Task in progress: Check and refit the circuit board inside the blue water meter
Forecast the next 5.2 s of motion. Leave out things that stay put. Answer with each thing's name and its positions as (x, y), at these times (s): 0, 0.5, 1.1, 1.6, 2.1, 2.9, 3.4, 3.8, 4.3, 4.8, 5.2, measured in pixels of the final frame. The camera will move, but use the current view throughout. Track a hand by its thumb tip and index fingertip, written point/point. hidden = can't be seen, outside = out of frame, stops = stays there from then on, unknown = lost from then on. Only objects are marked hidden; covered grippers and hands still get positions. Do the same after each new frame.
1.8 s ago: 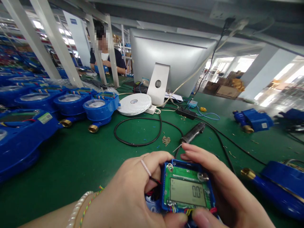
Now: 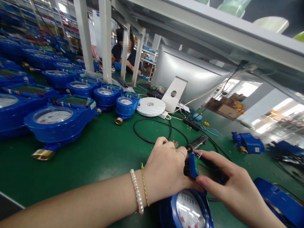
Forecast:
green LCD circuit board in blue tray: (204, 170) (205, 171) (198, 167) (198, 169) (198, 170) (194, 172) (196, 172) (197, 173) (196, 174) (194, 172) (197, 170)
left hand: (213, 184)/(186, 161) (196, 178)/(183, 171) (184, 168)/(180, 169) (184, 174)/(176, 170) (181, 172)/(174, 165) (180, 160)/(177, 167) (191, 180)/(197, 157) (187, 179)/(190, 160) (187, 177)/(182, 163) (179, 163)/(180, 169) (182, 166)/(182, 170)
right hand: (196, 173)/(197, 153) (196, 180)/(198, 154) (190, 175)/(191, 154) (190, 175)/(190, 155) (189, 175)/(190, 155) (187, 178)/(184, 156) (187, 186)/(187, 154) (215, 175)/(200, 162) (182, 188)/(187, 154) (184, 180)/(184, 157) (189, 177)/(188, 156)

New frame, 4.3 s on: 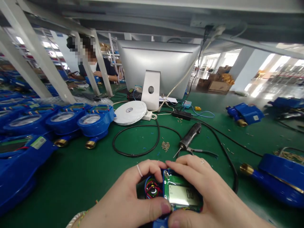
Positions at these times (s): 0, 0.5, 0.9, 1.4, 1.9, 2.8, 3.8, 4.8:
green LCD circuit board in blue tray: (182, 192) (178, 191) (179, 188) (180, 187) (189, 179) (179, 188) (183, 186) (183, 183)
left hand: (169, 203)/(162, 180) (154, 186)/(157, 195) (156, 192)/(160, 196) (184, 220)/(169, 172) (182, 217)/(169, 170) (178, 213)/(172, 172) (168, 205)/(173, 176) (166, 191)/(169, 178)
right hand: (169, 218)/(166, 165) (169, 206)/(162, 173) (173, 201)/(166, 170) (176, 191)/(170, 168) (189, 192)/(181, 163) (171, 192)/(171, 166) (173, 193)/(171, 165) (175, 194)/(172, 165)

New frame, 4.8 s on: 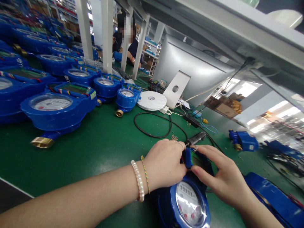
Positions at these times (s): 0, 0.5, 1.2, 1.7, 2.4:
green LCD circuit board in blue tray: (199, 161) (197, 163) (196, 168) (194, 168) (196, 170)
left hand: (187, 162)/(188, 156) (185, 164)/(183, 163) (180, 157)/(179, 164) (179, 158)/(179, 160) (190, 173)/(188, 157)
right hand: (193, 166)/(193, 150) (189, 169)/(189, 151) (188, 174)/(187, 153) (186, 174)/(184, 152) (207, 175)/(198, 157)

